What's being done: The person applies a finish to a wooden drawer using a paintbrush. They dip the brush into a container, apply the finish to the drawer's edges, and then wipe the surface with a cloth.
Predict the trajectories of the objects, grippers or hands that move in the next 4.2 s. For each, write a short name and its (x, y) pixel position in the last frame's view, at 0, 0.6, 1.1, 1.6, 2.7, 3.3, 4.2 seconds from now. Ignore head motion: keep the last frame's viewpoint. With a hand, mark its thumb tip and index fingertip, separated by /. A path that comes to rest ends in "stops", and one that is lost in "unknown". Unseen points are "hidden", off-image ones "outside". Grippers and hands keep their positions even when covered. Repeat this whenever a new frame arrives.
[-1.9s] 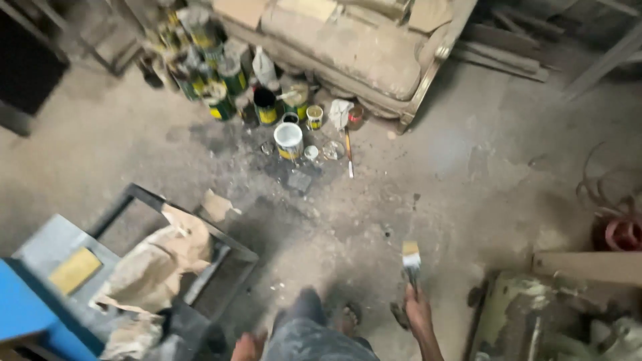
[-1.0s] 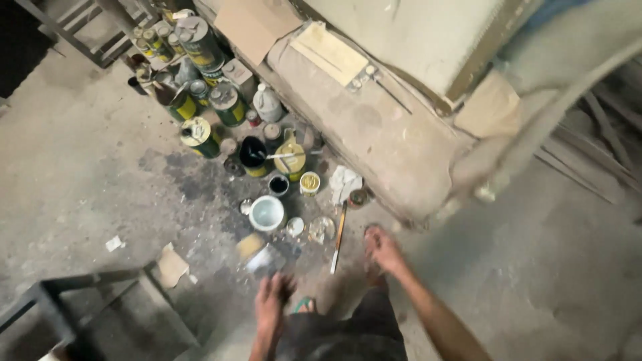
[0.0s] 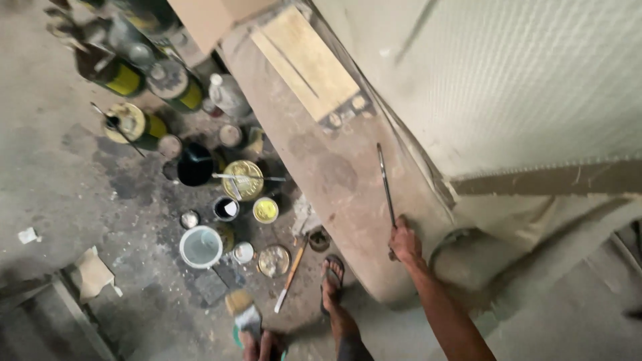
wide paintbrush with black handle: (249, 320) (263, 303) (268, 287) (295, 149) (321, 112) (319, 146) (326, 152)
thin long dark artist brush: (386, 187) (387, 197) (385, 164) (374, 180) (360, 147) (342, 123) (342, 123)
small dark stained rag: (393, 254) (377, 188) (414, 205) (396, 228) (386, 202) (362, 187) (359, 177)
flat pale yellow packet with dark end: (309, 66) (309, 66) (309, 66) (309, 66) (311, 71) (309, 92) (301, 94)
left hand: (273, 335)/(268, 329) (279, 314)/(283, 317) (287, 294)/(286, 309) (310, 160)/(309, 168) (324, 131)/(314, 121) (330, 164)/(320, 158) (330, 170)/(319, 166)
right hand: (395, 222)/(395, 228) (374, 165)/(385, 162) (429, 177)/(431, 181) (408, 217)/(400, 210) (394, 185)/(392, 178) (373, 168)/(368, 168) (363, 156)/(371, 152)

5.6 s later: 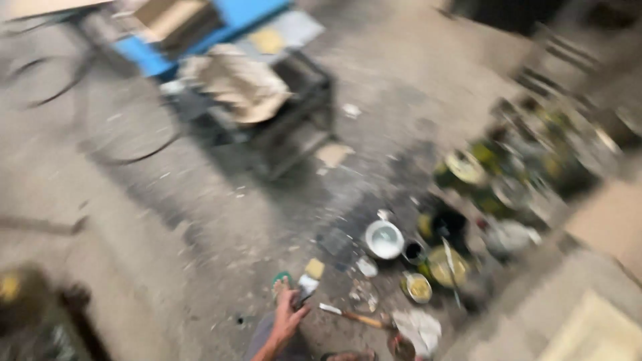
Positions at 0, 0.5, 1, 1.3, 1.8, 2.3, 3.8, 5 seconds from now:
wide paintbrush with black handle: (307, 287) (220, 226) (149, 168) (119, 127) (137, 80) (209, 138) (152, 60) (122, 109)
small dark stained rag: hidden (327, 247) (208, 202) (167, 167) (157, 162) (134, 141) (242, 66) (242, 66)
crumpled white cloth: (196, 72) (196, 72) (196, 72) (196, 72) (196, 72) (196, 72) (176, 52) (119, 89)
left hand: (311, 305)/(303, 292) (230, 242)/(230, 247) (162, 181)/(167, 181) (126, 141)/(129, 142) (138, 141)/(147, 140) (124, 133)/(125, 129) (174, 32)/(185, 44) (115, 71)/(146, 85)

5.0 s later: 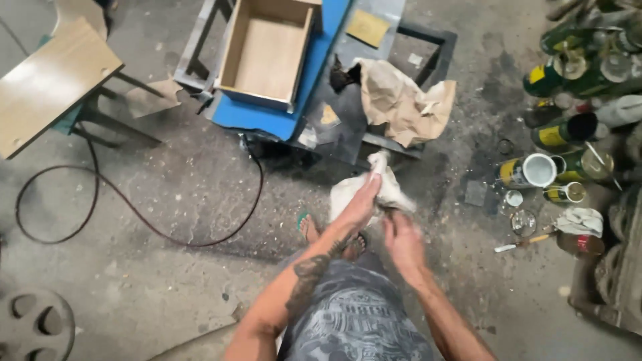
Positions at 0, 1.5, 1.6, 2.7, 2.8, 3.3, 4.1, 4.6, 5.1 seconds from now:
wide paintbrush with black handle: (385, 209) (387, 229) (380, 227) (404, 224) (405, 222) (400, 234) (290, 232) (224, 234) (183, 214)
crumpled white cloth: (371, 191) (383, 204) (382, 201) (387, 191) (403, 194) (377, 195) (274, 231) (198, 228) (180, 209)
left hand: (377, 176)/(385, 169) (377, 186)/(389, 191) (372, 180)/(377, 191) (380, 179)/(389, 186) (390, 175)/(408, 181) (377, 188)/(377, 206) (259, 214)/(269, 212) (181, 219)/(199, 219) (150, 202)/(168, 199)
right hand: (387, 221)/(386, 216) (391, 243)/(388, 222) (392, 248)/(386, 229) (420, 249)/(412, 247) (418, 241)/(412, 239) (419, 260)/(410, 247) (314, 242)/(307, 243) (236, 243)/(249, 249) (190, 221)/(184, 212)

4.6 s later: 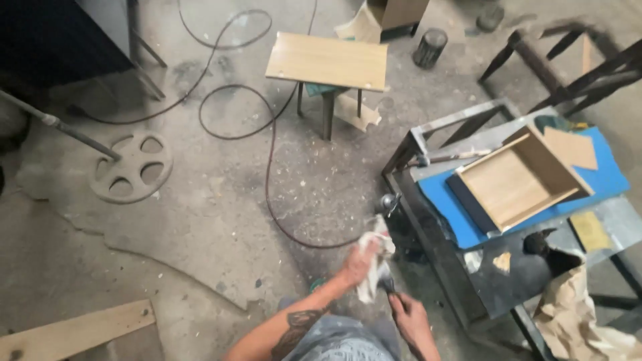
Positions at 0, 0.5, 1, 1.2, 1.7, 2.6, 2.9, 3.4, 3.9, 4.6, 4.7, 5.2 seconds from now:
wide paintbrush with black handle: (386, 280) (374, 237) (393, 183) (393, 168) (376, 143) (399, 145) (378, 141) (384, 138) (402, 92) (416, 121) (418, 117) (443, 85)
crumpled white cloth: (374, 257) (363, 224) (352, 182) (377, 168) (376, 132) (381, 111) (390, 144) (398, 122) (403, 109) (439, 102) (436, 103) (422, 106)
left hand: (376, 242)/(382, 251) (351, 202)/(364, 212) (352, 149)/(358, 172) (381, 137)/(366, 151) (386, 110)/(383, 130) (376, 88)/(384, 101) (396, 110)/(379, 129) (405, 99)/(409, 121) (431, 80)/(401, 103) (456, 74)/(431, 104) (452, 78)/(429, 103) (429, 90)/(427, 109)
right hand: (391, 297)/(398, 312) (377, 247)/(374, 235) (404, 199)/(398, 200) (391, 185)/(392, 186) (384, 153)/(381, 153) (391, 161)/(397, 159) (374, 147)/(371, 149) (378, 139)/(383, 144) (395, 100)/(403, 107) (423, 131)/(422, 129) (426, 125)/(423, 126) (427, 92)/(440, 87)

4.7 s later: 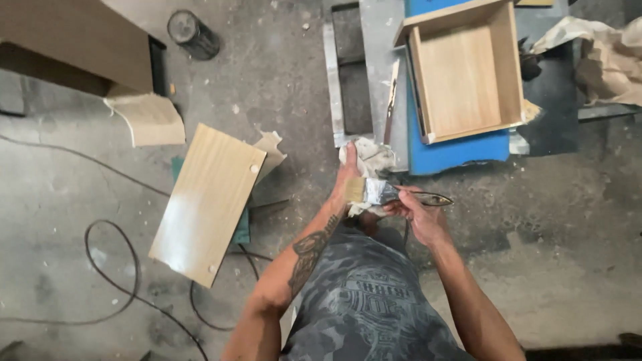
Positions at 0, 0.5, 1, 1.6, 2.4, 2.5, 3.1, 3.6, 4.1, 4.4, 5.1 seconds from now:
wide paintbrush with black handle: (381, 193) (378, 178) (356, 203) (373, 197) (358, 197) (366, 195) (353, 195) (337, 197) (335, 200) (351, 191) (360, 200)
crumpled white cloth: (371, 163) (356, 168) (362, 179) (349, 200) (347, 190) (344, 181) (335, 185) (328, 183) (320, 165) (342, 179) (338, 177)
left hand: (353, 140)/(354, 157) (341, 155)/(356, 157) (330, 149)/(345, 167) (333, 171)/(332, 186) (329, 169)/(348, 171) (315, 166)/(329, 170) (318, 169)/(339, 169) (321, 166)/(329, 176) (324, 158)/(335, 172) (327, 155)/(355, 161) (321, 157)/(351, 160)
right hand: (401, 193)/(393, 188) (381, 203)/(383, 186) (369, 215)/(366, 203) (380, 201)/(380, 194) (372, 201)/(370, 195) (370, 201)/(373, 194) (367, 199)/(367, 190) (353, 208)/(352, 196) (332, 211)/(330, 196) (361, 194)/(361, 186) (374, 205)/(371, 197)

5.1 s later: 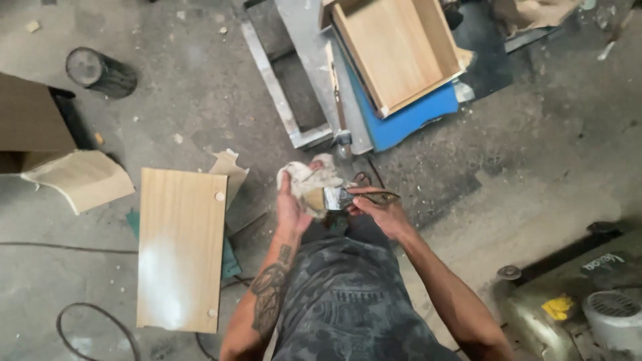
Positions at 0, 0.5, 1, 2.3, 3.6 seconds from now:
wide paintbrush with black handle: (339, 199) (427, 129) (421, 114) (469, 83) (411, 123)
crumpled white cloth: (310, 183) (311, 202) (315, 219) (293, 180) (272, 173)
left hand: (287, 168)/(317, 161) (295, 176)/(301, 189) (293, 205)/(299, 214) (269, 162)/(274, 176) (254, 152)/(259, 169)
right hand: (354, 200)/(349, 193) (443, 131)/(443, 124) (433, 114)/(433, 108) (457, 105)/(469, 89) (411, 142)/(417, 132)

